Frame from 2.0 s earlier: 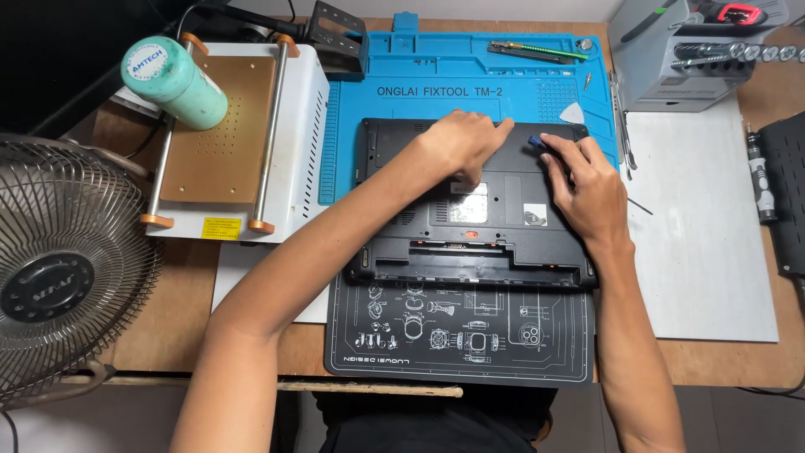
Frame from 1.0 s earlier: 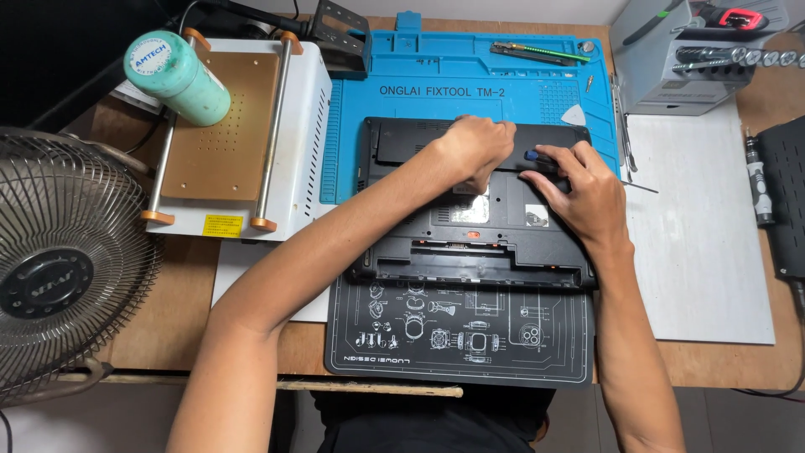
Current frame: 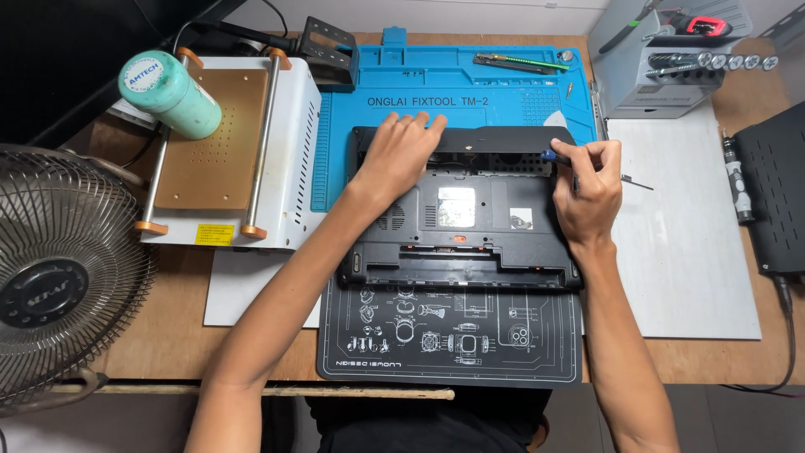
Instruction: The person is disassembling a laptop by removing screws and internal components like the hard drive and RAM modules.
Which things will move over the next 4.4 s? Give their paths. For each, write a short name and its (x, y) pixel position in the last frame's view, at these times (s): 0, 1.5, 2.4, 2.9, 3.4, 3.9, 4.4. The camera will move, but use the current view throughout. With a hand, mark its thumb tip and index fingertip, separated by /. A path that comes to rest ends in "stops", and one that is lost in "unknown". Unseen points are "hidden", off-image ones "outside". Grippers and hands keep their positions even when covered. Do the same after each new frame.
black screwdriver with blue cap: (570, 164) (588, 189) (701, 312) (726, 296) (718, 191) (548, 99) (525, 98)
black laptop access cover panel: (472, 141) (478, 141) (719, 222) (741, 213) (699, 195) stops
left hand: (415, 151)/(439, 121) (390, 106)/(391, 116) (642, 144)/(630, 149) (686, 169)/(680, 170) (483, 75)/(489, 55) (494, 140)/(509, 137) (510, 123)/(519, 125)
right hand: (567, 153)/(555, 148) (582, 149)/(582, 138) (651, 296)/(716, 281) (686, 268)/(752, 277) (704, 199)/(717, 187) (547, 91)/(551, 80) (526, 83)/(532, 85)

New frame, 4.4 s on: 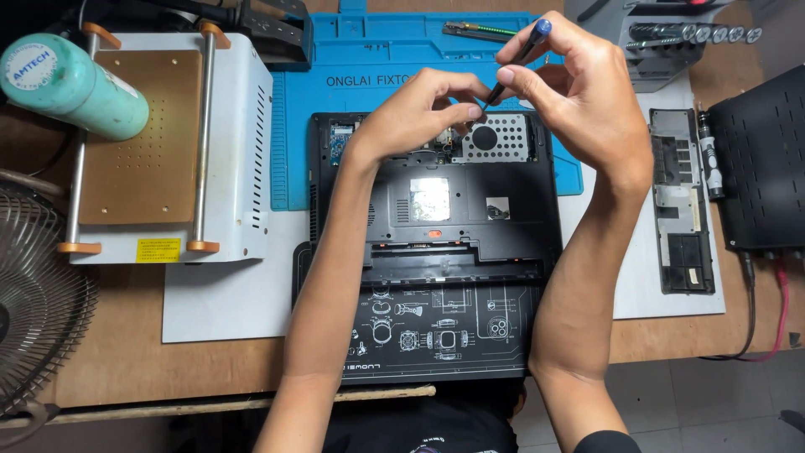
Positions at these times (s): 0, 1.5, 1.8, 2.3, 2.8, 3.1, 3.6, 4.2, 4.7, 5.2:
black screwdriver with blue cap: (501, 86) (493, 99) (493, 103) (488, 113) (496, 99) (491, 113) (484, 116) (489, 123) (481, 118) (491, 115)
left hand: (484, 111)/(494, 112) (494, 121)/(507, 119) (494, 123)/(506, 120) (489, 135)/(503, 130) (496, 125)/(498, 121) (489, 129)/(510, 122) (494, 139)/(473, 125) (492, 134)/(507, 133) (493, 139)/(496, 125) (493, 131)/(513, 120)
right hand: (501, 68)/(507, 70) (488, 82)/(497, 87) (490, 84)/(504, 88) (476, 112)/(489, 109) (499, 102)/(511, 78) (487, 106)/(492, 96) (482, 109)/(496, 87) (480, 111)/(500, 102) (490, 109)/(480, 82) (504, 104)/(504, 80)

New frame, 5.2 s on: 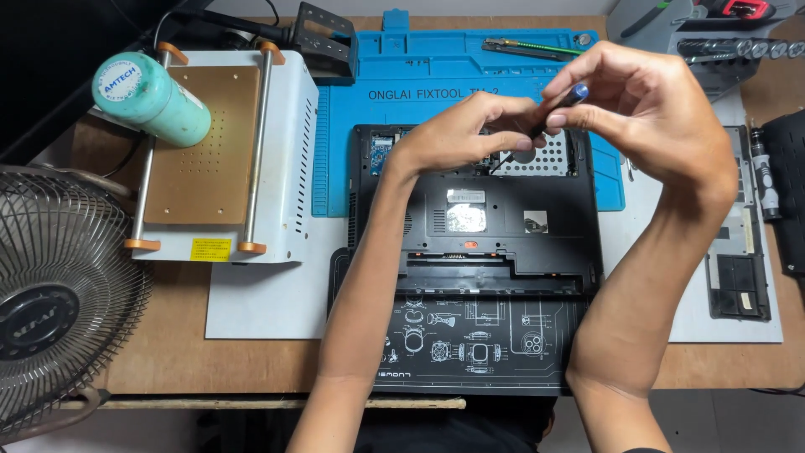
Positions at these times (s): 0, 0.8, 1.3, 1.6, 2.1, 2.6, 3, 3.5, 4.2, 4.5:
black screwdriver with blue cap: (536, 130) (533, 130) (533, 129) (533, 130) (533, 130) (531, 125) (527, 126) (532, 109) (460, 47) (465, 49)
left hand: (536, 145)/(557, 135) (540, 152)/(559, 142) (548, 163)/(548, 137) (539, 146)/(540, 137) (537, 146)/(547, 143) (530, 146)/(539, 147) (544, 158)/(544, 137) (541, 136)/(528, 129) (439, 39)/(445, 36) (446, 43)/(450, 40)
right hand: (550, 119)/(551, 96) (547, 122)/(547, 91) (545, 112)/(549, 95) (542, 128)/(544, 106) (545, 125)/(547, 92) (542, 115)/(541, 95) (539, 113)/(535, 90) (530, 122)/(542, 85) (560, 74)/(569, 53) (547, 59)/(571, 43)

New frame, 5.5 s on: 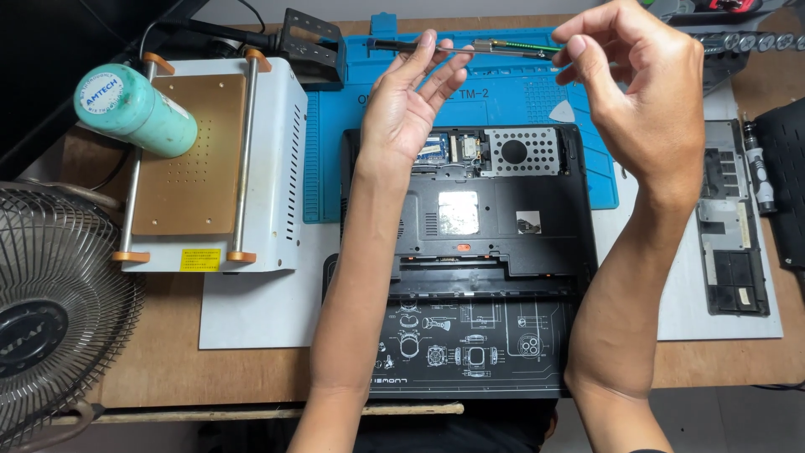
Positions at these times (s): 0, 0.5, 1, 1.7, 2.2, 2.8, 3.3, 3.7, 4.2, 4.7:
black screwdriver with blue cap: (450, 50) (443, 47) (407, 31) (394, 49) (397, 50) stops
left hand: (430, 44)/(435, 38) (429, 39)/(432, 33) (422, 39)/(420, 36) (407, 52)/(408, 50) (409, 52)/(409, 53) (412, 54)/(411, 56) (410, 56)/(410, 55) (413, 55)/(412, 56) (414, 56)/(414, 55) (415, 63)/(413, 56)
right hand: (575, 34)/(559, 44) (543, 59)/(546, 64) (532, 81)/(540, 85) (529, 83)/(541, 87) (547, 54)/(562, 73) (592, 23)/(584, 58) (546, 83)/(539, 88) (549, 82)/(542, 87) (547, 85)/(546, 93) (553, 93)/(555, 74)

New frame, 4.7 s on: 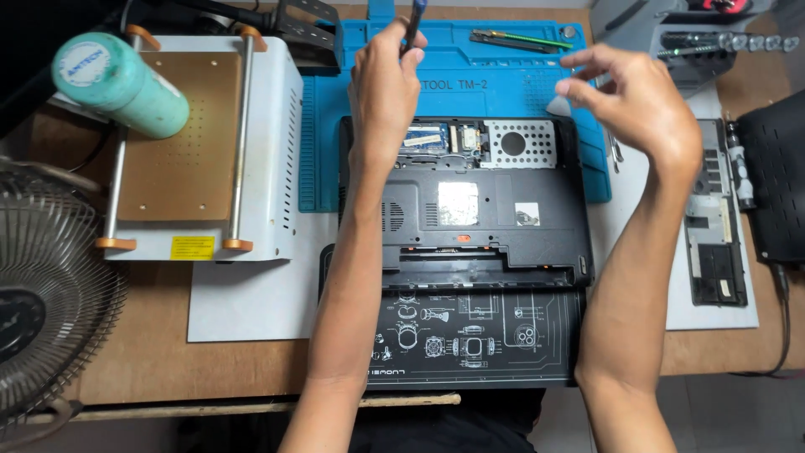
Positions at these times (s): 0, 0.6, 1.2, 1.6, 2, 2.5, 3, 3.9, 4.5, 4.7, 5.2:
black screwdriver with blue cap: (409, 38) (411, 39) (412, 37) (411, 38) (413, 38) (412, 37) (414, 39) (411, 39) (417, 41) (418, 42) (423, 46)
hard drive in perforated metal caddy: (522, 143) (522, 143) (509, 143) (506, 141) (504, 138) (513, 138) (513, 142) (517, 141) (530, 138) (532, 138) (549, 123)
left hand: (421, 52)/(419, 44) (423, 52)/(423, 47) (424, 51)/(424, 48) (423, 50)/(421, 48) (425, 50)/(423, 50) (423, 50)/(422, 49) (424, 51)/(424, 50) (423, 52)/(422, 49) (428, 53)/(427, 54) (429, 53)/(428, 54) (433, 55)/(431, 62)
right hand: (559, 88)/(560, 69) (484, 139)/(485, 131) (473, 150)/(503, 143) (503, 141)/(511, 139) (491, 140)/(511, 146) (499, 142)/(504, 149) (496, 141)/(504, 157) (502, 141)/(515, 158) (511, 133)/(515, 148) (513, 133)/(516, 148) (568, 107)/(565, 118)

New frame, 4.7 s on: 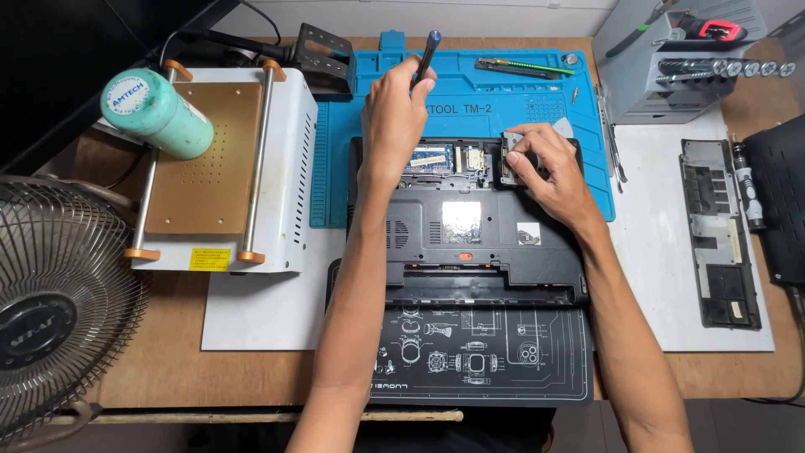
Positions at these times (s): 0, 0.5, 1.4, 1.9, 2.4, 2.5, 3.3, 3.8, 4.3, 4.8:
black screwdriver with blue cap: (420, 70) (425, 74) (551, 139) (547, 144) (525, 133) (521, 131) (565, 97) (631, 84) (587, 80) (625, 64)
hard drive in perforated metal caddy: (530, 159) (545, 144) (561, 134) (564, 130) (536, 120) (533, 117) (507, 93) (475, 78) (401, 59) (423, 80)
left hand: (431, 81)/(430, 82) (434, 82)/(433, 89) (557, 144)/(544, 147) (553, 156)/(536, 150) (518, 143)/(503, 150) (519, 141)/(494, 144) (498, 110)/(471, 128) (468, 96)/(455, 108) (421, 71)/(407, 49) (450, 77)/(459, 69)
right hand: (511, 153)/(515, 168) (562, 129)/(561, 140) (606, 114)/(599, 121) (600, 117)/(595, 127) (654, 118)/(600, 119) (621, 112)/(596, 115) (593, 92)/(604, 90) (681, 70)/(690, 71) (619, 70)/(648, 70) (686, 36)/outside

